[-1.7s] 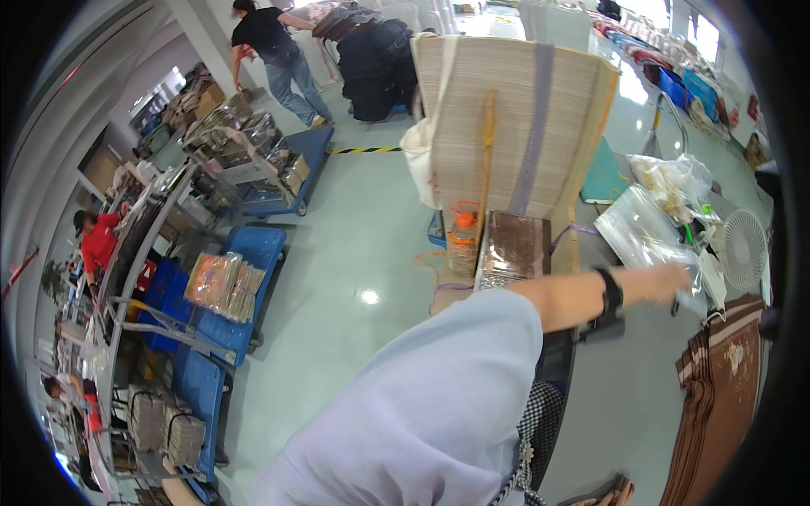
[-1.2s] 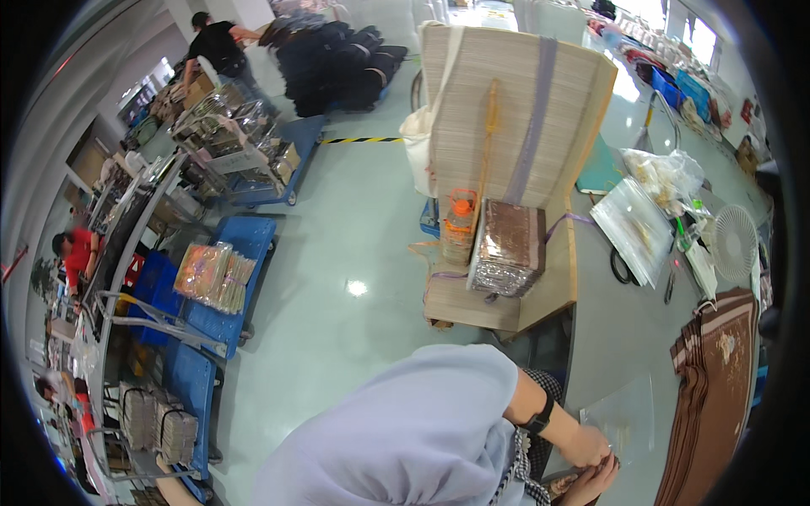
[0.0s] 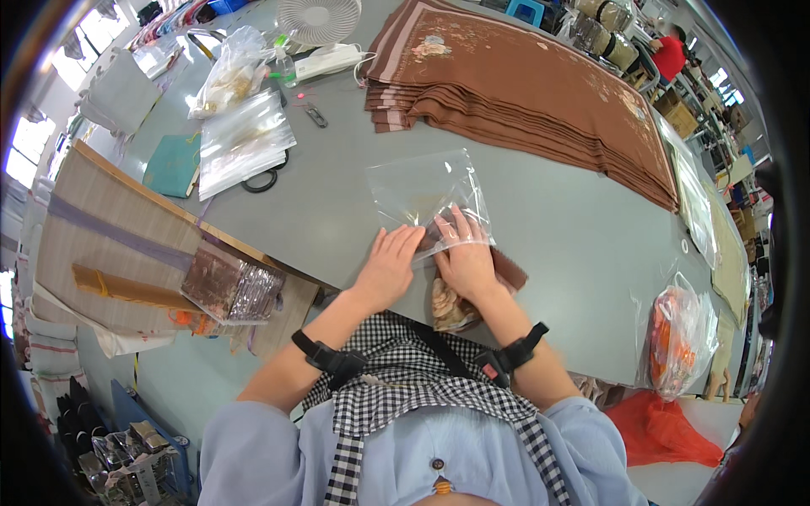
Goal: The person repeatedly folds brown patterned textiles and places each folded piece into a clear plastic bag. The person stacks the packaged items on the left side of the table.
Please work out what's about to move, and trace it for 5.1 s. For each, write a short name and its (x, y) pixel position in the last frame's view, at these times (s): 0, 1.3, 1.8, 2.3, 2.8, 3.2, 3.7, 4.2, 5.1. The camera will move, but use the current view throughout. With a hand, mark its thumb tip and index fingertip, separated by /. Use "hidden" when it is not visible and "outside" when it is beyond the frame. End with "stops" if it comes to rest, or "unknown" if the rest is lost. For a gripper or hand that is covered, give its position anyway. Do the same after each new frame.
brown floral scarf: (468, 278) (380, 229) (386, 218) (388, 222) (374, 244) (364, 256) (334, 252) (283, 292) (214, 277)
clear plastic bag: (428, 200) (388, 226) (392, 219) (393, 224) (376, 242) (375, 253) (348, 251) (286, 291) (208, 272)
left hand: (403, 266)/(420, 233) (443, 360)/(456, 318) (424, 234)/(425, 199) (425, 233)/(426, 202) (413, 273)/(410, 240) (369, 322)/(373, 332) (303, 283)/(309, 293) (285, 315)/(284, 300) (378, 87)/(382, 85)
right hand: (436, 251)/(434, 221) (416, 281)/(398, 257) (411, 254)/(412, 217) (401, 318)/(384, 282) (452, 290)/(446, 269) (397, 325)/(389, 318) (412, 314)/(417, 311) (329, 314)/(310, 277) (527, 219)/(521, 204)

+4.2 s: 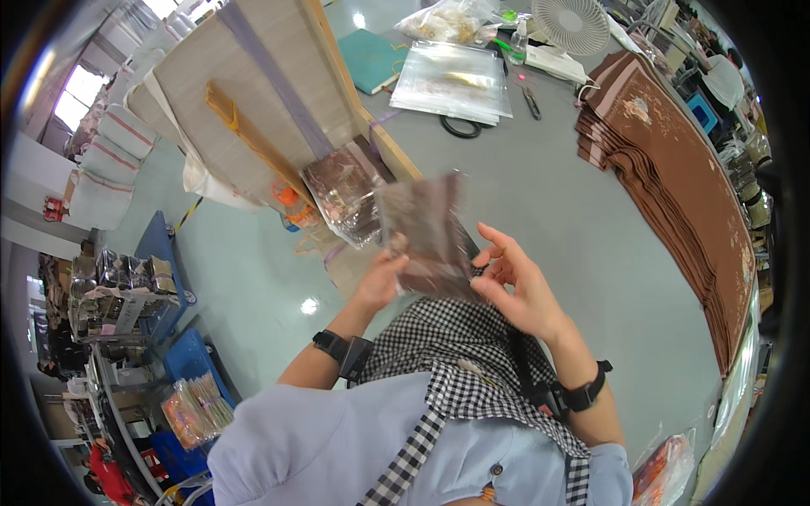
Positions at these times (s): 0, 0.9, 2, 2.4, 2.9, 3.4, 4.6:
brown floral scarf: (428, 237) (342, 179) stops
clear plastic bag: (428, 237) (341, 182) stops
brown floral scarf: (690, 190) (689, 181) (681, 192) (648, 217) (639, 240) (698, 123) (567, 287)
left hand: (405, 256)/(411, 242) (595, 118)/(597, 117) (552, 19)/(560, 19) (576, 240)/(584, 242) (587, 121)/(565, 133) unknown
right hand: (481, 285)/(483, 242) (645, 304)/(647, 289) (685, 268)/(710, 252) (672, 217)/(682, 165) unknown

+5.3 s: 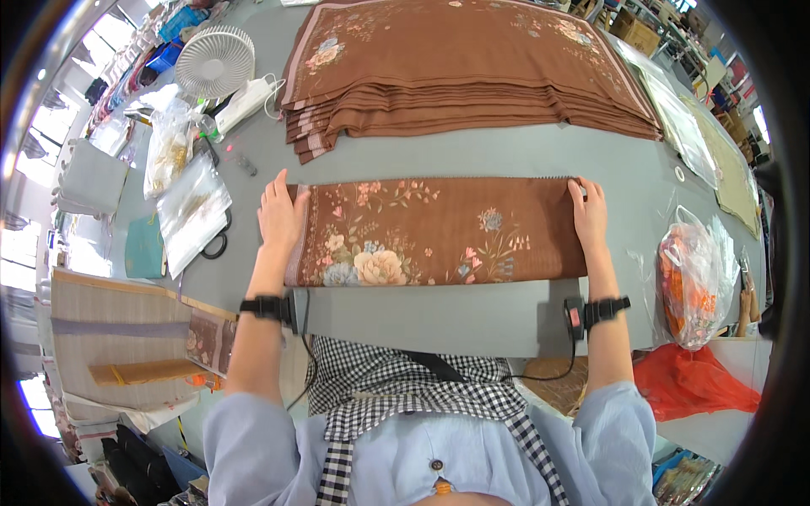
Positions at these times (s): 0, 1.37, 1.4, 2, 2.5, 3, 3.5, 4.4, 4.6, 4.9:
brown floral scarf: (437, 231) (398, 238) (404, 236) (431, 268) (459, 258) (474, 233) (450, 265) (440, 263) (424, 293) (461, 298)
clear plastic bag: (194, 211) (194, 211) (194, 211) (194, 211) (194, 211) (194, 209) (370, 220) (365, 218) (368, 196) (360, 228)
left hand: (294, 183)/(281, 170) (412, 264)/(398, 213) (444, 257)/(430, 207) (393, 298)/(390, 267) (271, 234)/(276, 221) (203, 208)/(202, 210) (413, 275)/(406, 270) (380, 261)/(374, 255) (374, 232)/(369, 227) (381, 295)/(371, 261)
right hand: (574, 183)/(582, 179) (444, 245)/(434, 228) (473, 231)/(459, 224) (436, 256)/(424, 231) (431, 250)/(422, 222) (452, 218)/(440, 198) (426, 251)/(415, 232) (415, 253)/(390, 237) (406, 286)/(387, 273) (417, 284)/(403, 270)

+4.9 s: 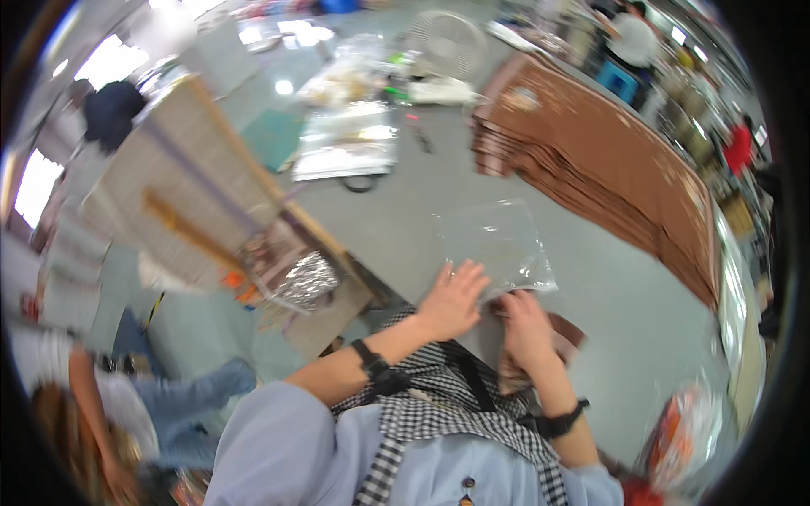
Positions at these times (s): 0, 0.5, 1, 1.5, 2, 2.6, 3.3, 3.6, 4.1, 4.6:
brown floral scarf: (535, 344) (493, 295) (480, 262) (468, 266) (473, 287) (464, 260) (459, 277) (467, 273) (443, 276) (414, 273)
clear plastic bag: (494, 248) (475, 239) (477, 240) (474, 268) (478, 288) (469, 263) (460, 279) (466, 274) (442, 278) (413, 273)
left hand: (473, 309)/(483, 278) (472, 304)/(502, 281) (469, 336)/(487, 325) (481, 381)/(494, 344) (498, 293)/(508, 259) (493, 276)/(494, 238) (417, 330)/(418, 338) (440, 329)/(439, 343) (383, 296)/(372, 297) (367, 280)/(376, 280)
right hand: (509, 316)/(505, 299) (463, 270)/(471, 241) (501, 322)/(481, 301) (481, 308)/(470, 284) (458, 326)/(480, 293) (452, 319)/(490, 270) (473, 345)/(466, 334) (441, 346)/(440, 339) (487, 336)/(491, 336) (481, 278)/(498, 244)

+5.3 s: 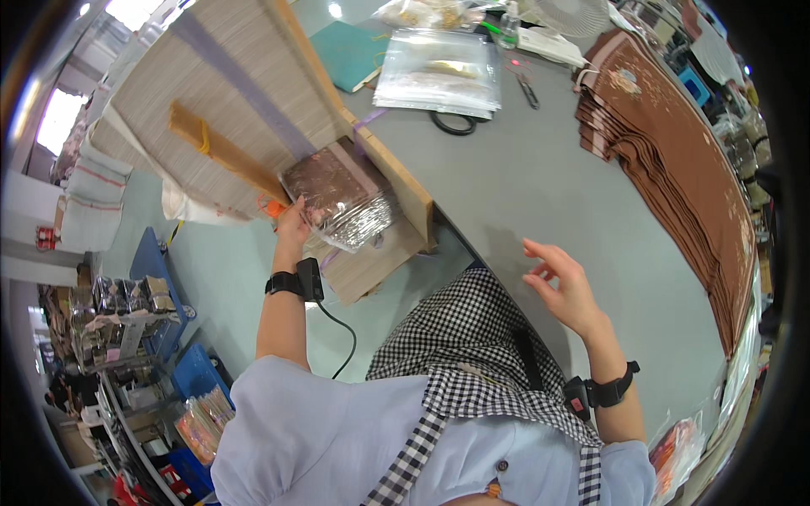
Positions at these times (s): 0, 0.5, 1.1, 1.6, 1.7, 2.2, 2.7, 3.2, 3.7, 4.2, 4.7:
brown floral scarf: (690, 158) (690, 158) (700, 159) (692, 174) (694, 197) (620, 213) (648, 225) (742, 123) (661, 253) (586, 285) (593, 280)
left hand: (301, 194)/(306, 199) (566, 106)/(567, 92) (608, 56)/(605, 54) outside (393, 5)/(391, 7) (626, 353)/(620, 343) (690, 65)/(663, 68) unknown
right hand: (528, 279)/(525, 239) (668, 289)/(673, 271) (667, 296)/(669, 285) (698, 255)/(720, 235) (700, 259)/(713, 236) unknown

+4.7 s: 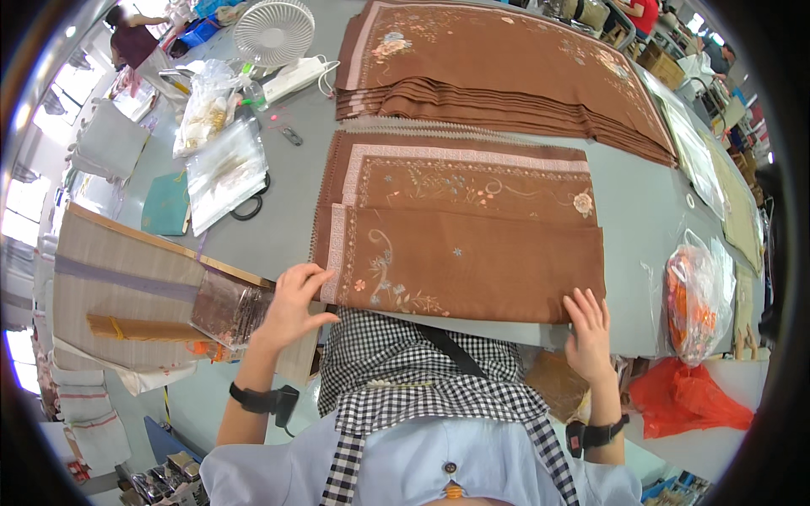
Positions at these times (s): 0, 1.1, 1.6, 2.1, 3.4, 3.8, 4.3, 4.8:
brown floral scarf: (462, 228) (462, 244) (424, 238) (420, 245) (486, 251) (511, 242) (499, 252) (488, 270)
clear plastic bag: (227, 175) (227, 175) (227, 175) (227, 175) (227, 175) (223, 172) (330, 181) (419, 220)
left hand: (329, 302)/(329, 270) (525, 337)/(535, 287) (318, 247)/(295, 243) (349, 247)/(345, 211) (385, 233)/(397, 224) (243, 196)/(243, 192) (372, 218)/(368, 216) (391, 284)/(385, 276)
right hand: (584, 322)/(580, 293) (601, 237)/(591, 229) (469, 245)/(474, 215) (391, 285)/(389, 248) (460, 246)/(456, 218) (483, 239)/(484, 209) (473, 234)/(469, 212) (457, 252)/(452, 232)

